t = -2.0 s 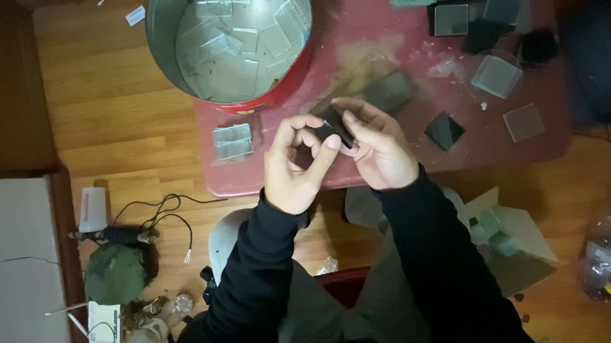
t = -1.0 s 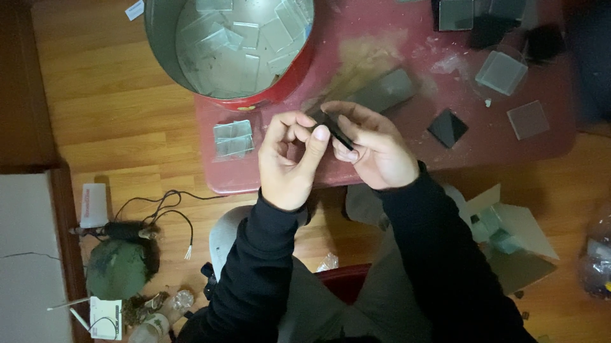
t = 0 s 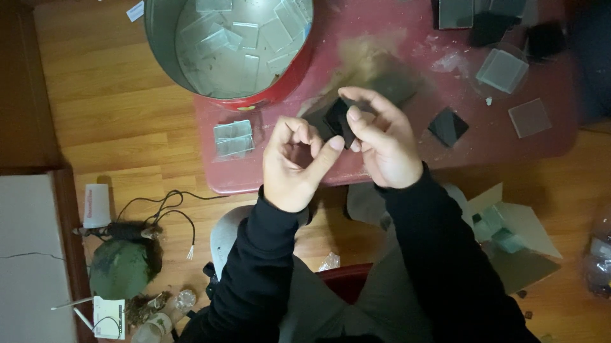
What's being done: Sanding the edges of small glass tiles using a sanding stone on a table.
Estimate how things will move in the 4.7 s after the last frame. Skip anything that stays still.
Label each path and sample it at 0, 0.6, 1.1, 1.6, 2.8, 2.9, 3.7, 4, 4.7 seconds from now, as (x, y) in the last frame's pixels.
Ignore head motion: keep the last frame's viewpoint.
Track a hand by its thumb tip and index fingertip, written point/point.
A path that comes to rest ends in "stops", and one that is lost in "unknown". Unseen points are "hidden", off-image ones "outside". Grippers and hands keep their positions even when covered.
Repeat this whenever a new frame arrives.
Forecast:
black square glass tile: (341, 120) (337, 120) (329, 121) (317, 114) (317, 116) (328, 119) (329, 116) (323, 128) (339, 125)
left hand: (341, 140)/(310, 145) (297, 115)/(287, 123) (319, 127)/(317, 115) (309, 120)/(305, 111) (299, 120)/(294, 104) (308, 119)/(306, 105) (318, 128)/(315, 118) (324, 131)/(321, 114) (341, 144)/(334, 135)
right hand: (349, 114)/(346, 92) (345, 119)/(348, 95) (334, 121)/(350, 101) (328, 144)/(329, 100) (304, 149)/(329, 100) (312, 142)/(341, 97) (324, 135)/(349, 90) (334, 142)/(338, 105) (363, 119)/(360, 120)

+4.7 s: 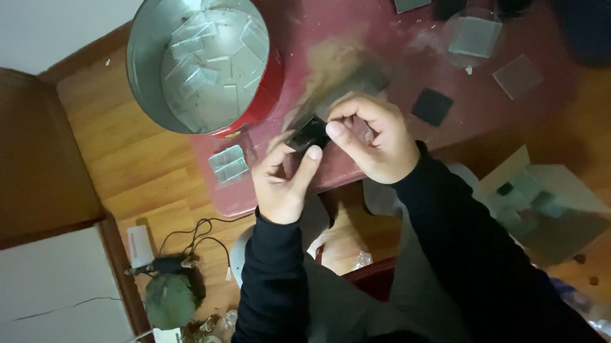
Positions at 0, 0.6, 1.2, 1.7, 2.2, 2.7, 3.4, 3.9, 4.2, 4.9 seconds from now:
black square glass tile: (309, 134) (311, 135) (304, 139) (304, 143) (313, 134) (306, 137) (309, 136) (300, 142) (324, 139) (308, 140)
left hand: (317, 151)/(311, 144) (293, 143)/(285, 130) (293, 144)/(275, 122) (306, 148)/(297, 141) (304, 146)/(294, 133) (301, 145)/(265, 113) (319, 151)/(284, 114) (291, 145)/(249, 110) (313, 154)/(284, 121) (322, 153)/(283, 116)
right hand: (327, 124)/(326, 125) (315, 136)/(323, 137) (308, 146)/(321, 144) (308, 147)/(306, 126) (316, 143)/(324, 97) (314, 146)/(316, 106) (309, 149)/(320, 97) (316, 146)/(318, 105) (325, 137)/(335, 101) (317, 148)/(323, 103)

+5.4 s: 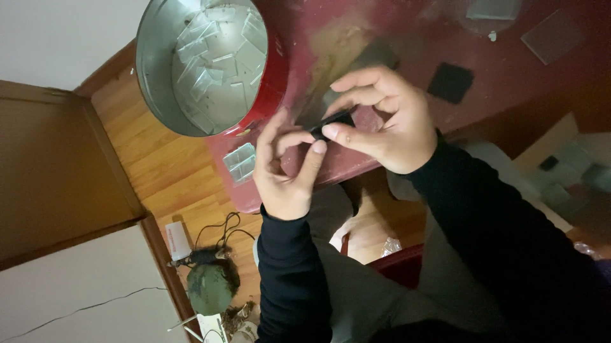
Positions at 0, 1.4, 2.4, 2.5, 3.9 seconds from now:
left hand: (321, 144)/(284, 113) (340, 143)/(283, 101) (343, 148)/(276, 103) (344, 150)/(273, 101) (331, 146)/(252, 103)
right hand: (326, 132)/(335, 91) (323, 135)/(332, 92) (324, 145)/(323, 95) (323, 147)/(321, 98) (324, 137)/(335, 88)

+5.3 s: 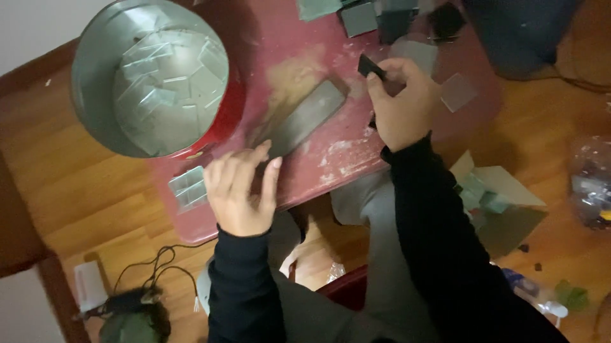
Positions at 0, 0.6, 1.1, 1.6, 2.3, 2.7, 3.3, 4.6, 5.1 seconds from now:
black square glass tile: (371, 69) (361, 75) (354, 88) (350, 101) (327, 103) (329, 106) (333, 103) (321, 107) (329, 103)
left hand: (276, 159)/(269, 148) (288, 161)/(273, 142) (291, 163)/(261, 137) stops
right hand: (373, 77)/(378, 71) (362, 80)/(374, 59) (361, 82)/(359, 69) (356, 93)/(356, 73) (321, 110)/(327, 89) (320, 122)/(333, 89) (323, 119)/(339, 91) (311, 119)/(322, 106) (317, 114)/(329, 97)

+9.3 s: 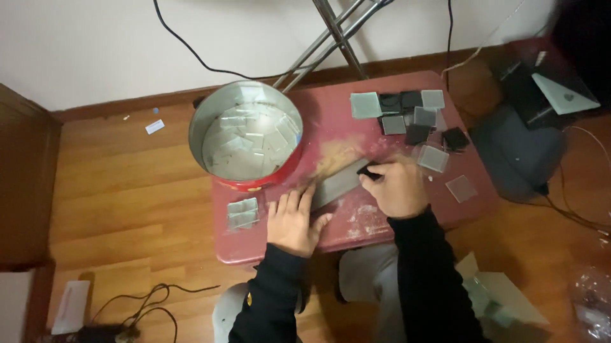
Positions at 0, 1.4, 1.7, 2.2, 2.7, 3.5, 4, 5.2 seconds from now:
black square glass tile: (369, 171) (365, 173) (364, 172) (368, 177) (369, 176) (366, 173) (359, 179) (370, 175)
left hand: (330, 220)/(313, 187) (318, 218)/(304, 190) stops
right hand: (358, 177)/(368, 165) (357, 181)/(362, 173) (357, 180)/(362, 171) (361, 185)/(367, 175) (363, 185)/(370, 175) (359, 180)/(366, 172) (351, 188)/(358, 178) (361, 183)/(368, 174)

